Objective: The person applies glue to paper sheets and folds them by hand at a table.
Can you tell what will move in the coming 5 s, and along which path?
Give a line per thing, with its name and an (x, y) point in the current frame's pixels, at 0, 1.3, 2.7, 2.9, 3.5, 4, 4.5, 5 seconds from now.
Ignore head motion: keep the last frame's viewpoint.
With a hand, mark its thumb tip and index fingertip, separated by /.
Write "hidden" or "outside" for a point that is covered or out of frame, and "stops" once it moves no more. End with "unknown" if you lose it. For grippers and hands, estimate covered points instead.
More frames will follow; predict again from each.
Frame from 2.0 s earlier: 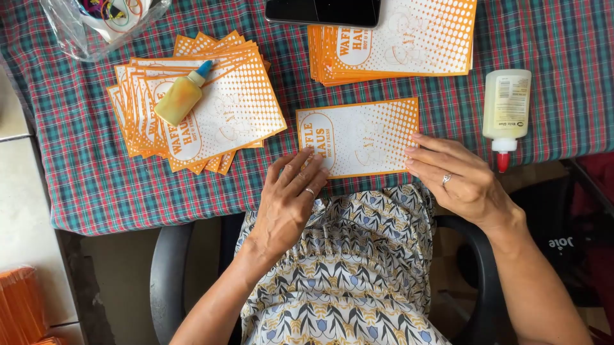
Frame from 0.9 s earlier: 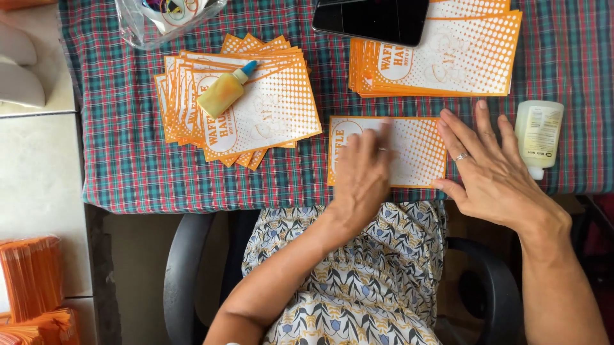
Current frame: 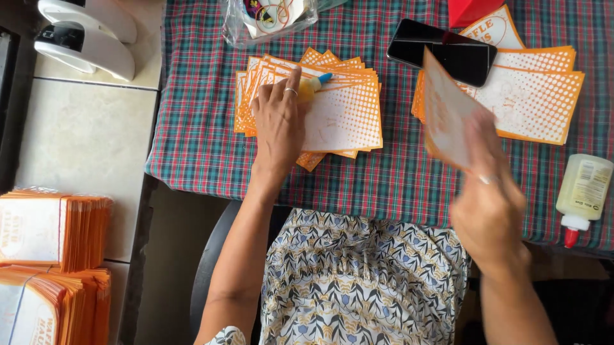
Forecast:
large glue bottle with red tip: (583, 193) (583, 193) (583, 193) outside (579, 179) (570, 202) (579, 226) (496, 218)
orange and white folded paper sheet: (453, 115) (326, 117) stops
orange and white folded paper sheet: (513, 101) (465, 176) (445, 179) (445, 170) (446, 170) (444, 171) (444, 172) (460, 161)
left hand: (299, 103)/(296, 68) (446, 175)/(454, 160) (487, 201)/(498, 167) (485, 200)/(489, 159) (483, 206)/(494, 150) (482, 206)/(493, 150) (482, 206)/(491, 151) (510, 171)/(492, 172)
right hand: (485, 165)/(478, 130) (480, 206)/(468, 194) (560, 200)/outside outside (558, 184)/(594, 180) (552, 207)/(577, 209) (558, 228)/(585, 230) (483, 221)/(503, 213)

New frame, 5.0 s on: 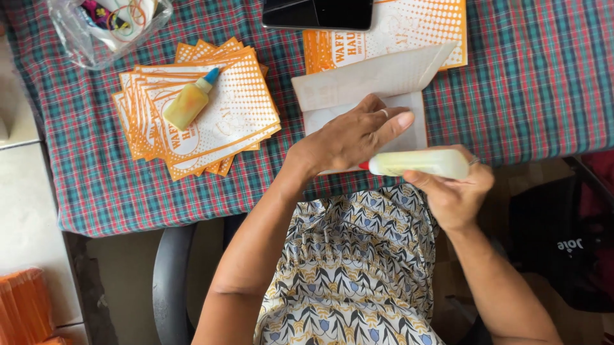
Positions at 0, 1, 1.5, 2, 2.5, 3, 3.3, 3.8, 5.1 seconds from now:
large glue bottle with red tip: (418, 164) (511, 111) stops
small yellow glue bottle with blue tip: (190, 103) (190, 103) (190, 103) (190, 103) (190, 103) (190, 103) (190, 103) (91, 86) (190, 103)
orange and white folded paper sheet: (365, 117) (371, 131) (365, 129) (366, 129) (365, 132) (366, 132) (359, 155) (212, 93) (214, 110)
orange and white folded paper sheet: (395, 32) (395, 32) (395, 32) (395, 32) (395, 32) (395, 32) (395, 32) (395, 32) (374, 144)
left hand: (405, 115)/(405, 117) (369, 207)/(367, 210) (329, 173)/(336, 162) (327, 173)/(335, 164) (384, 122)/(378, 93) (375, 146)/(311, 100) (304, 142)/(290, 115) (99, 101)/(51, 78) (359, 150)/(361, 134)
right hand: (407, 171)/(422, 157) (514, 96)/(557, 60) (413, 160)/(412, 152) (421, 163)/(411, 112) (423, 162)/(418, 98) (406, 165)/(397, 101) (378, 190)/(362, 152) (236, 128)/(213, 98) (467, 161)/(444, 139)

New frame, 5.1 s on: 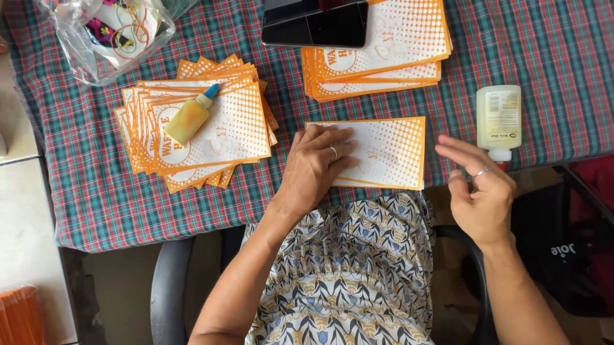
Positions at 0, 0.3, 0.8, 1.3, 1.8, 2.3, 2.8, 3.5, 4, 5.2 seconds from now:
large glue bottle with red tip: (499, 122) (499, 122) (499, 122) (504, 121) (467, 121) (468, 128) (470, 157) (360, 172) (478, 123) (483, 121)
orange and white folded paper sheet: (368, 153) (371, 152) (361, 150) (352, 138) (351, 139) (351, 137) (351, 137) (348, 121) (354, 144) (352, 143)
left hand: (354, 159)/(356, 144) (357, 143)/(354, 140) (397, 155)/(398, 135) (391, 153)/(382, 111) (395, 162)/(384, 106) (395, 161)/(382, 108) (382, 150)/(392, 114) (376, 118)/(366, 146) (352, 197)/(353, 199) (317, 184)/(324, 174)
right hand: (458, 169)/(436, 147) (431, 160)/(402, 155) (488, 119)/(483, 109) (490, 129)/(511, 115) (453, 128)/(480, 107) (452, 136)/(478, 118) (454, 163)/(481, 150) (353, 183)/(362, 163) (487, 112)/(511, 85) (410, 170)/(397, 115)

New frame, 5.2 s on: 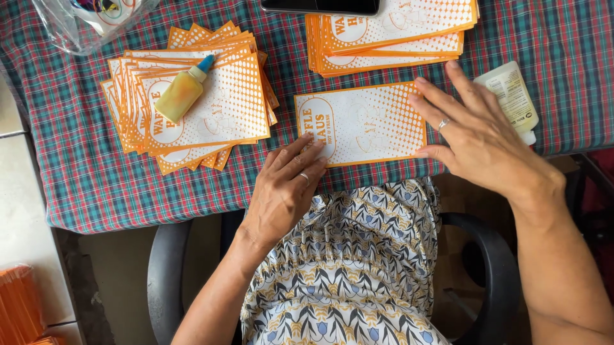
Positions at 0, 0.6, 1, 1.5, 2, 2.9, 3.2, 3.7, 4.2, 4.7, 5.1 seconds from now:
large glue bottle with red tip: (509, 101) (509, 101) (509, 101) (509, 101) (509, 101) (509, 101) (509, 101) (509, 101) (509, 101) (509, 101) (554, 96)
orange and white folded paper sheet: (361, 125) (361, 126) (364, 126) (362, 128) (359, 165) (208, 92) stops
orange and white folded paper sheet: (401, 12) (401, 12) (401, 12) (401, 12) (401, 12) outside (396, 63) (368, 127) (372, 126) (372, 126) (365, 121)
left hand: (322, 169)/(329, 159) (376, 121)/(380, 84) (338, 137)/(295, 100) (309, 166)/(302, 127) (198, 113)/(165, 91) (201, 101)/(168, 66) (277, 109)/(279, 86) (351, 144)/(352, 128) (353, 119)/(354, 119) (397, 151)/(400, 151) (408, 138)/(401, 95)
right hand: (423, 156)/(412, 95) (424, 159)/(412, 91) (427, 158)/(414, 89) (432, 159)/(413, 92) (415, 181)/(376, 177) (404, 76)/(395, 9) (410, 110)/(384, 99) (456, 144)/(438, 130) (449, 135)/(420, 132) (493, 113)/(514, 79) (526, 109)/(545, 92)

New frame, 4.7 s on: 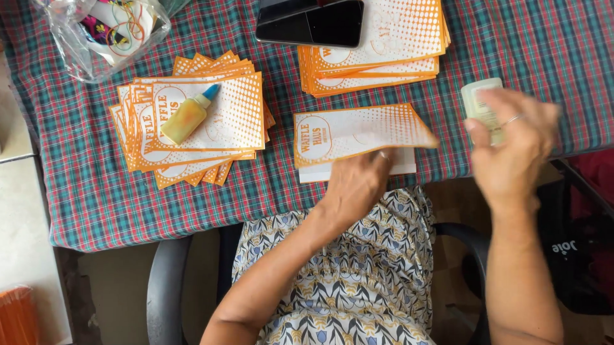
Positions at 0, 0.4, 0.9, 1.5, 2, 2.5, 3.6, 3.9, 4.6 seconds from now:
large glue bottle with red tip: (484, 113) (515, 107) (471, 125) (472, 125) (468, 96) (485, 150) (419, 152) (507, 109) (482, 111)
orange and white folded paper sheet: (360, 140) (354, 136) (353, 136) (351, 135) (352, 133) (352, 136) (348, 135) (354, 143) (349, 142)
left hand: (383, 162)/(386, 162) (393, 151)/(384, 111) (395, 161)/(385, 107) (396, 161)/(385, 106) (397, 162)/(385, 105) (397, 162)/(385, 107) (378, 119)/(388, 134) (385, 209)/(374, 213) (315, 182)/(322, 174)
right hand: (467, 124)/(482, 95) (494, 120)/(509, 105) (452, 133)/(470, 119) (453, 131)/(469, 120) (447, 102)/(463, 86) (466, 157)/(485, 147) (411, 164)/(429, 139) (504, 101)/(535, 70) (403, 168)/(399, 166)

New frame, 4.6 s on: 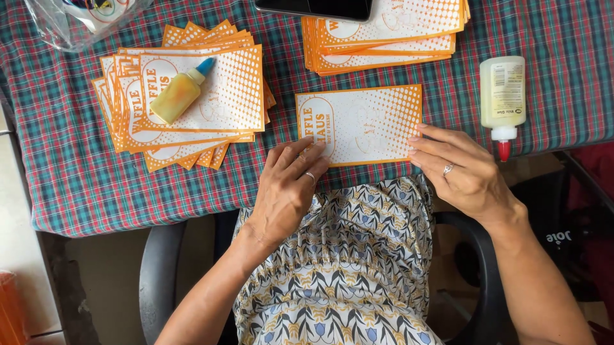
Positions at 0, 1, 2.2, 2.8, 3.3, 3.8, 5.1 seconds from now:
small yellow glue bottle with blue tip: (179, 94) (179, 94) (179, 94) (177, 89) (175, 85) (165, 78) (174, 90)
orange and white folded paper sheet: (359, 126) (361, 127) (363, 156) (157, 19) (209, 82) stops
orange and white folded paper sheet: (390, 12) (390, 12) (390, 12) (390, 12) (390, 12) (384, 14) (369, 126)
left hand: (319, 167)/(327, 159) (392, 132)/(397, 119) (288, 186)/(271, 147) (180, 98)/(179, 89) (175, 100)/(146, 68) (225, 81)/(210, 62) (377, 171)/(366, 137)
right hand: (413, 154)/(410, 153) (417, 162)/(412, 89) (429, 170)/(371, 151) (246, 58)/(205, 12) (286, 72)/(273, 35) (391, 53)/(382, 54) (412, 131)/(383, 121)

